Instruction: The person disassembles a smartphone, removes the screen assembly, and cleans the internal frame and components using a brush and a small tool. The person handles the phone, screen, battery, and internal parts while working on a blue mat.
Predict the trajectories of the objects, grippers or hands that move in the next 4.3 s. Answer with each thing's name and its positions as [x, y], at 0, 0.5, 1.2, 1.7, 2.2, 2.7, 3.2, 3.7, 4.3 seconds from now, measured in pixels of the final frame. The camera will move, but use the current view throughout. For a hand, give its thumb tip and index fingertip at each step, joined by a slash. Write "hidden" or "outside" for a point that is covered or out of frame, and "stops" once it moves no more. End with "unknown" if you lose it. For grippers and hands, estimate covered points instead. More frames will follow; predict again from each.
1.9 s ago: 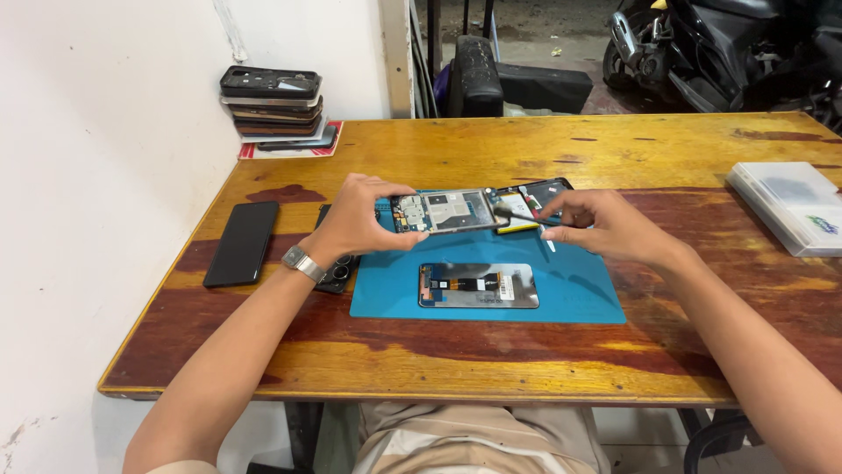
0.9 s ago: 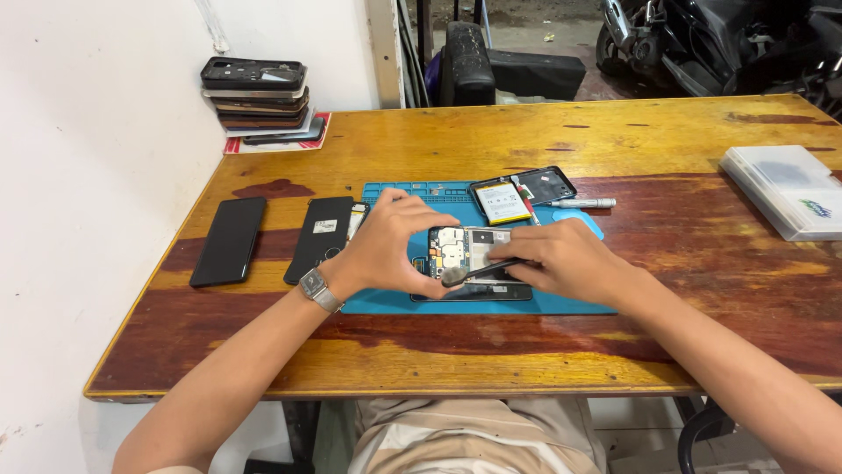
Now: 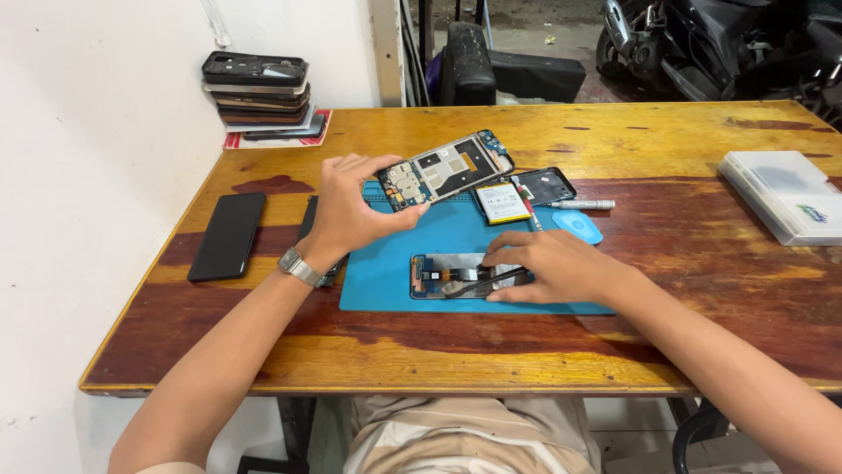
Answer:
opened smartphone frame with circuit boards: [446, 171] [444, 171] [466, 181] [485, 192] [489, 196] [489, 217] [480, 222] [458, 264] [454, 280]
small black cleaning brush: [492, 279] [491, 261] [492, 229] [483, 268] [452, 289] [548, 272] [499, 256] [538, 251] [527, 229]
phone screen assembly with flex cable: [470, 276] [472, 249] [473, 227] [478, 224] [483, 228] [476, 238] [466, 239] [454, 231] [454, 231]
left hand: [419, 213]/[399, 167] [419, 213]/[396, 165] [419, 207]/[422, 184] [428, 208]/[443, 198] [433, 211]/[447, 202] [437, 221]/[449, 216] [426, 216]/[439, 218] [408, 277]/[427, 236] [416, 310]/[429, 249]
right hand: [493, 302]/[492, 268] [500, 272]/[492, 240] [510, 239]/[498, 220] [496, 266]/[488, 251] [458, 298]/[447, 261] [575, 282]/[561, 255] [499, 267]/[497, 239] [533, 277]/[539, 252] [536, 228]/[545, 223]

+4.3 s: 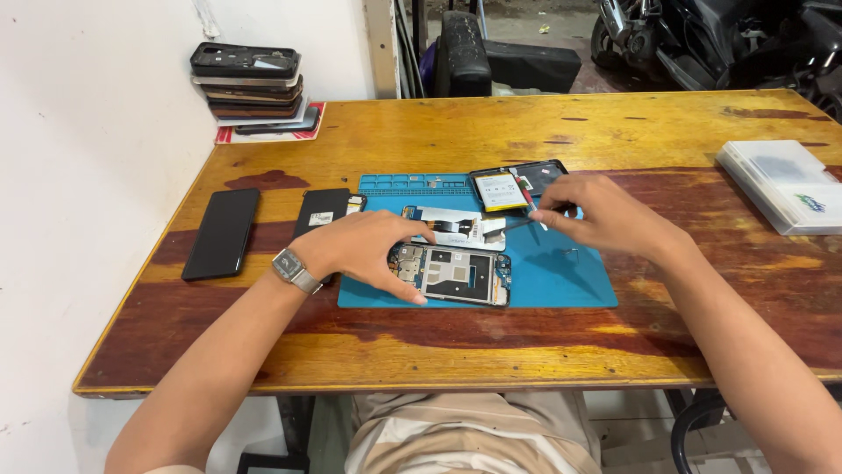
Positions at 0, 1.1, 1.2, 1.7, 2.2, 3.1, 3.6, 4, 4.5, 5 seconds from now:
small black cleaning brush: [524, 221] [513, 271] [512, 265] [509, 263] [521, 245] [497, 266] [484, 268] [488, 259] [476, 260] [479, 263]
right hand: [533, 220]/[542, 215] [525, 278]/[556, 270] [524, 270]/[554, 262] [512, 269]/[535, 263] [529, 254]/[540, 243] [502, 280]/[540, 257] [490, 280]/[534, 266] [486, 271]/[518, 248] [483, 271]/[514, 255] [484, 269]/[520, 256]

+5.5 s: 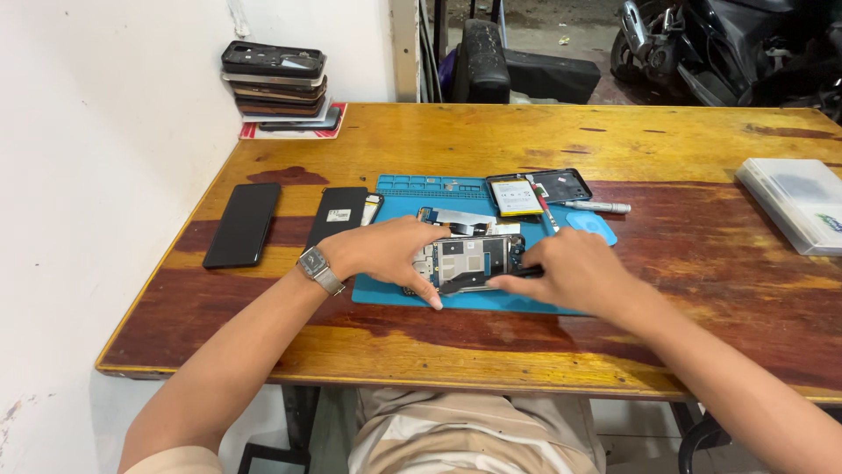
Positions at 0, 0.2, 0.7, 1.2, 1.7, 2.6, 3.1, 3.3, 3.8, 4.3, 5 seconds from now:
small black cleaning brush: [491, 278] [523, 270] [523, 271] [513, 274] [497, 282] [498, 274] [503, 271] [496, 269] [508, 246] [511, 246] [519, 234]
right hand: [500, 290]/[542, 279] [526, 283]/[563, 265] [531, 284]/[550, 257] [518, 284]/[551, 275] [503, 292]/[541, 285] [496, 283]/[530, 275] [508, 278]/[537, 261] [510, 278]/[535, 258] [522, 254]/[550, 240] [527, 291]/[537, 240] [527, 267]/[533, 260]

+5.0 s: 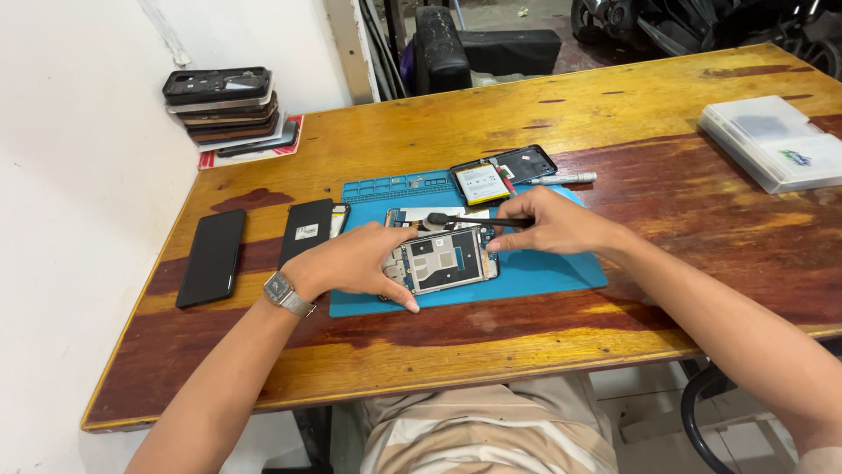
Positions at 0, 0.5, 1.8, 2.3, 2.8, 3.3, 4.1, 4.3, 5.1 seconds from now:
small black cleaning brush: [480, 220] [479, 216] [478, 224] [477, 228] [474, 240] [469, 251] [463, 269] [466, 265] [473, 250]
right hand: [492, 252]/[499, 243] [495, 252]/[497, 231] [496, 248]/[492, 222] [489, 253]/[493, 234] [494, 264]/[504, 242] [492, 262]/[507, 236] [487, 277]/[515, 244] [488, 270]/[504, 235] [497, 256]/[497, 237]

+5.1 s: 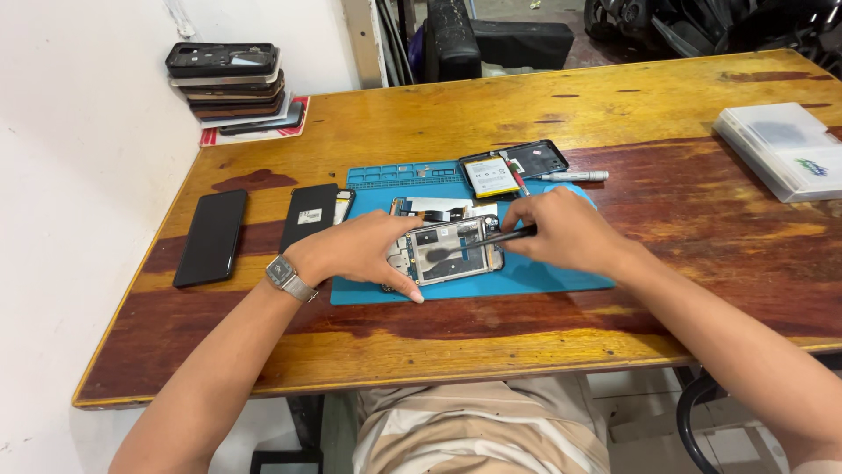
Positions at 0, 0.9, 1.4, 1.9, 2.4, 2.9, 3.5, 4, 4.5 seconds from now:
small black cleaning brush: [482, 242] [484, 237] [483, 240] [483, 235] [484, 230] [482, 230] [483, 228] [520, 221] [535, 230]
right hand: [506, 249]/[506, 229] [501, 260]/[504, 239] [498, 253]/[501, 238] [497, 251]/[506, 243] [499, 254]/[509, 248] [495, 255]/[508, 249] [497, 246]/[506, 243] [524, 201]/[562, 229] [542, 212]/[583, 221]

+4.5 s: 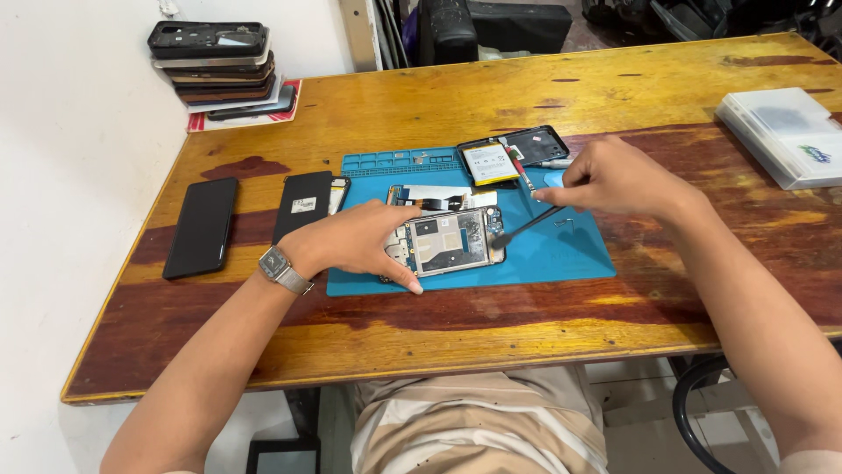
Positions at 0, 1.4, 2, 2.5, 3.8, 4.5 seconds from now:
small black cleaning brush: [535, 220] [501, 247] [497, 244] [494, 230] [484, 230] [486, 228]
right hand: [543, 201]/[585, 210] [510, 216]/[543, 217] [517, 248]/[511, 219] [510, 237]/[509, 212] [500, 242]/[506, 220] [494, 239]/[502, 225]

